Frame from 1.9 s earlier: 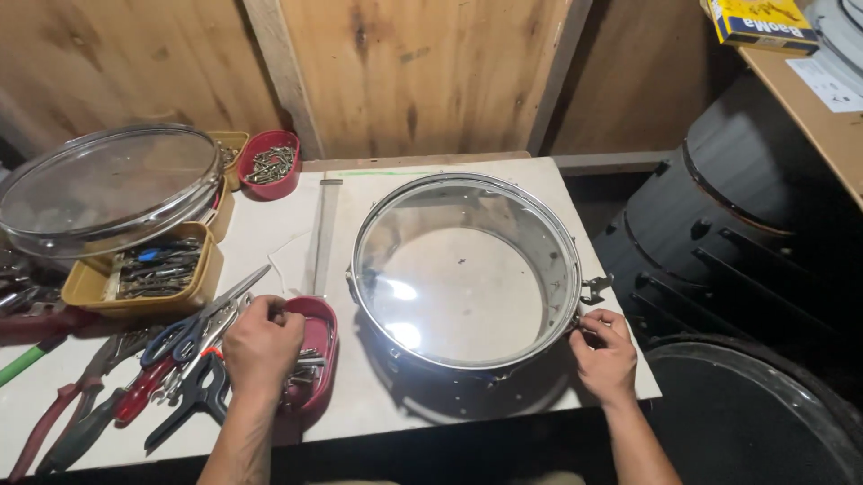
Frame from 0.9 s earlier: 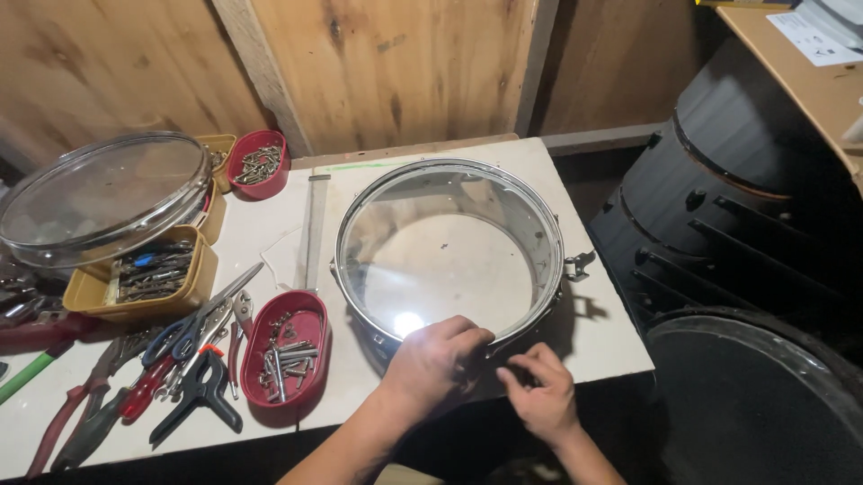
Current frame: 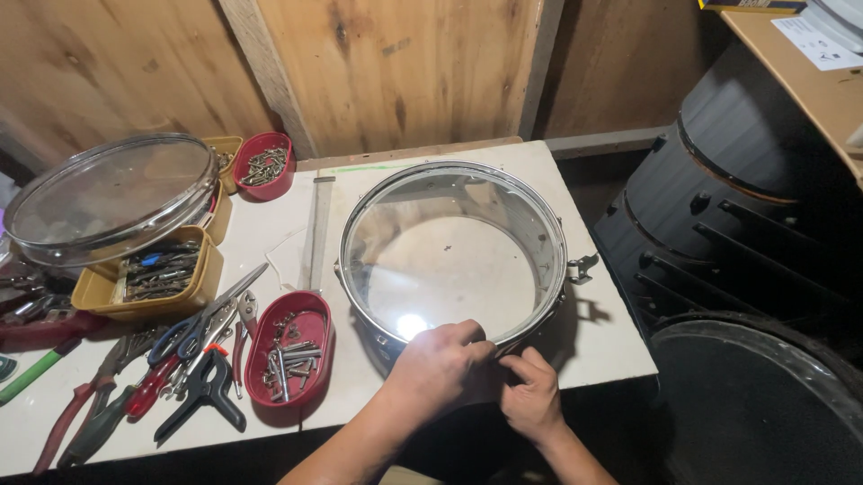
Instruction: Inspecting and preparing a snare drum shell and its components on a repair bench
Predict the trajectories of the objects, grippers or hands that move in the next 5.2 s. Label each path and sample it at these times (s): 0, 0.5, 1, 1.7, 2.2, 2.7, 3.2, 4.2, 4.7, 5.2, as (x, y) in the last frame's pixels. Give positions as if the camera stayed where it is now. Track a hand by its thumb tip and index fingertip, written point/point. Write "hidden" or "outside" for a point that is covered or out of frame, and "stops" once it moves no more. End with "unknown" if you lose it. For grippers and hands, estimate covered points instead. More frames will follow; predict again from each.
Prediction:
snare drum with clear head and chrome hoop: (453, 259) (453, 260) (454, 262) (460, 262) (469, 258) (466, 258) (482, 256) (488, 255) (482, 258) (470, 256)
small metal tension rod: hidden hidden hidden hidden hidden hidden hidden hidden (305, 316) (483, 348)
left hand: (481, 372)/(484, 358) (488, 380)/(487, 360) (327, 289)/(315, 261) (348, 315)/(332, 270) (404, 363)/(387, 338) (404, 368)/(384, 342) (324, 354)/(321, 343) (308, 319)/(304, 320) (294, 307)/(292, 296) (483, 354)/(488, 340)
right hand: (490, 373)/(494, 366) (487, 375)/(493, 365) (489, 374)/(509, 358) (501, 375)/(542, 340) (578, 311)/(583, 295) (573, 309)/(579, 292) (580, 306)/(586, 295) (589, 306)/(595, 296) (582, 308)/(590, 293) (578, 308)/(581, 295)

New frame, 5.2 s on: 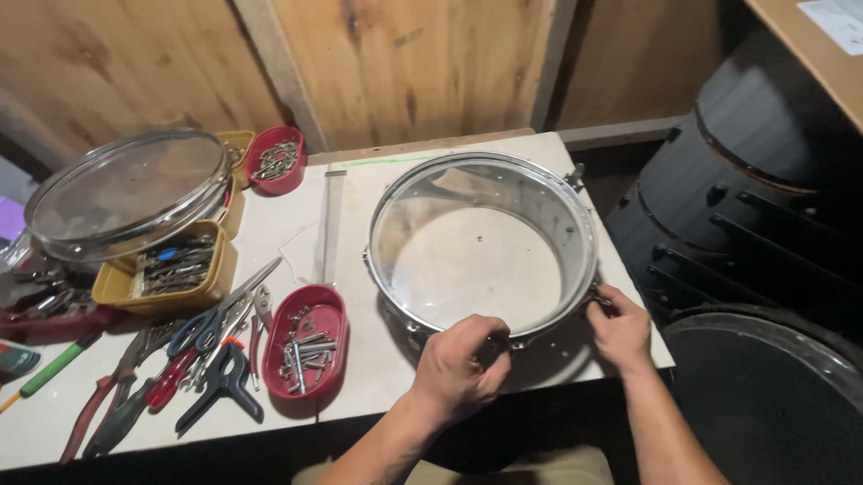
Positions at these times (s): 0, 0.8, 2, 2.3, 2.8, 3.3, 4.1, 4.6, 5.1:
small metal tension rod: (496, 342) (522, 341) stops
left hand: (499, 348)/(504, 334) (509, 351)/(522, 343) (517, 349)/(520, 341) (511, 351)/(517, 310) (398, 351)/(395, 331) (410, 358)/(398, 334) (410, 359)/(392, 329) (413, 359)/(395, 329) (420, 364)/(403, 335)

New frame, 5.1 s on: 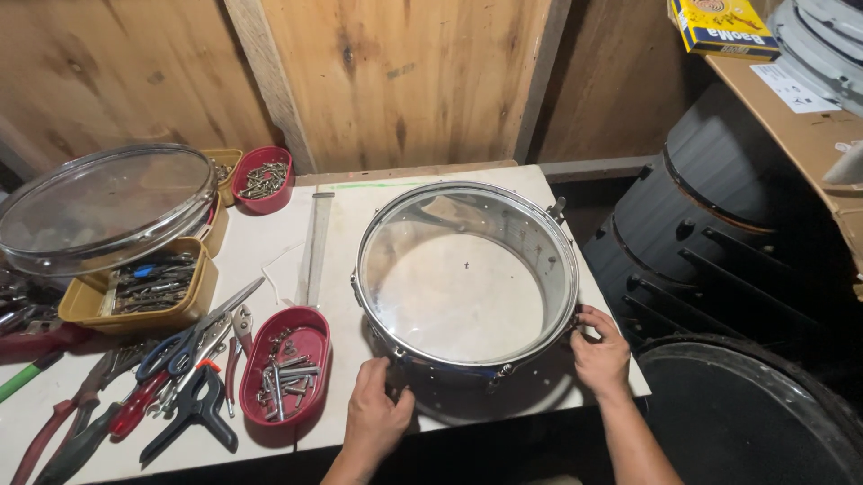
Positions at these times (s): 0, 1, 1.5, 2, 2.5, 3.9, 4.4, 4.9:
left hand: (405, 389)/(389, 359) (457, 428)/(439, 411) (430, 421)/(421, 389) (436, 383)/(430, 347) (423, 370)/(433, 356) (436, 374)/(437, 353) (438, 371)/(439, 355) (442, 378)/(442, 353)
right hand: (574, 327)/(575, 320) (565, 370)/(572, 357) (560, 369)/(570, 353) (563, 365)/(571, 354) (563, 359)/(569, 349) (563, 351)/(571, 340) stops

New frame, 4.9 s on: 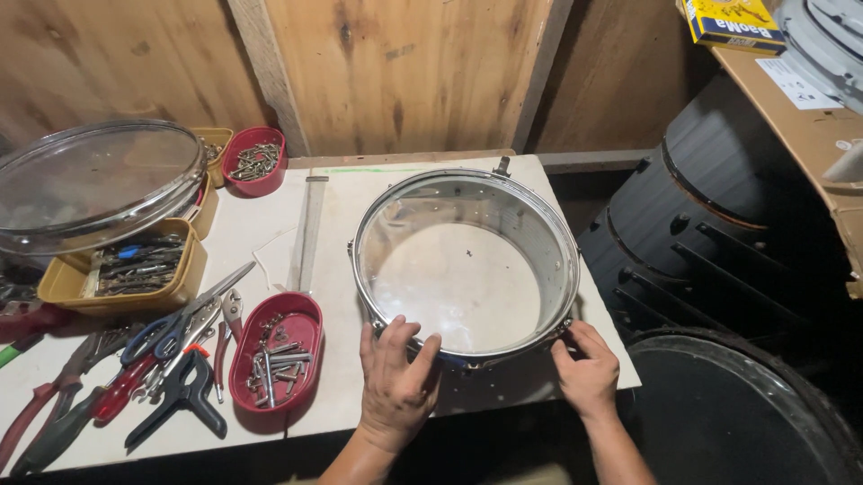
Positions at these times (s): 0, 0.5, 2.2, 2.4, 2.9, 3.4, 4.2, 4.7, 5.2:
snare drum with clear head and chrome hoop: (467, 268) (465, 267) (495, 270) (500, 269) (498, 269) (489, 268) (468, 266) stops
small metal tension rod: hidden hidden hidden hidden hidden hidden (440, 346) (474, 351) (475, 354)
left hand: (435, 364)/(436, 339) (422, 352)/(440, 347) (242, 331)/(243, 316) (247, 333)/(261, 316) (281, 345)/(294, 339) (298, 335)/(301, 335) (443, 346)/(441, 343) (482, 353)/(480, 349) (479, 358)/(476, 356)
right hand: (558, 340)/(560, 328) (559, 336)/(561, 330) (569, 336)/(575, 340) (574, 335)/(573, 330) (572, 337)/(575, 328) (573, 332)/(579, 328) (560, 335)/(563, 325) stops

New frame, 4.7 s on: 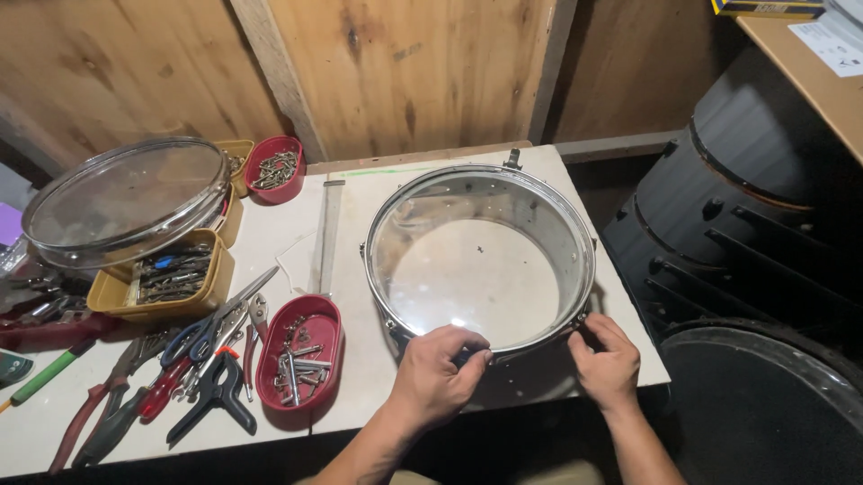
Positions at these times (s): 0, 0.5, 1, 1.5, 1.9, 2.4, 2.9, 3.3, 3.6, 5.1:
left hand: (488, 353)/(486, 349) (488, 358)/(485, 356) (469, 348)/(470, 333) (426, 368)/(400, 370) (483, 394)/(467, 393) (483, 396)/(460, 395) (401, 358)/(387, 353) (365, 318)/(356, 307) (361, 275)/(346, 274) (418, 326)/(379, 326)

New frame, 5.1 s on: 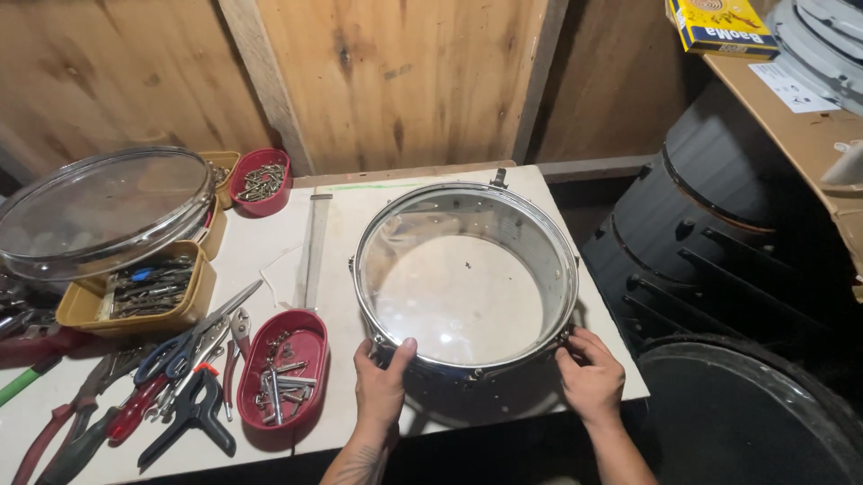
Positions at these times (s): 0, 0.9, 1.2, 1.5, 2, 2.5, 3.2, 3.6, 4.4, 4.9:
left hand: (409, 341)/(368, 342) (410, 343)/(366, 342) (409, 343)/(366, 342) (409, 343)/(366, 342) (410, 344)/(366, 343) (409, 343)/(365, 343) (410, 343)/(366, 342) (410, 344)/(366, 342) (411, 342)/(367, 342) (463, 395)/(403, 369)
right hand: (559, 348)/(566, 338) (558, 347)/(565, 335) (558, 349)/(565, 337) (558, 346)/(565, 338) (559, 345)/(563, 336) (559, 346)/(564, 338) (559, 348)/(564, 338) (560, 346)/(565, 338) (561, 347)/(567, 336) (583, 303)/(591, 292)

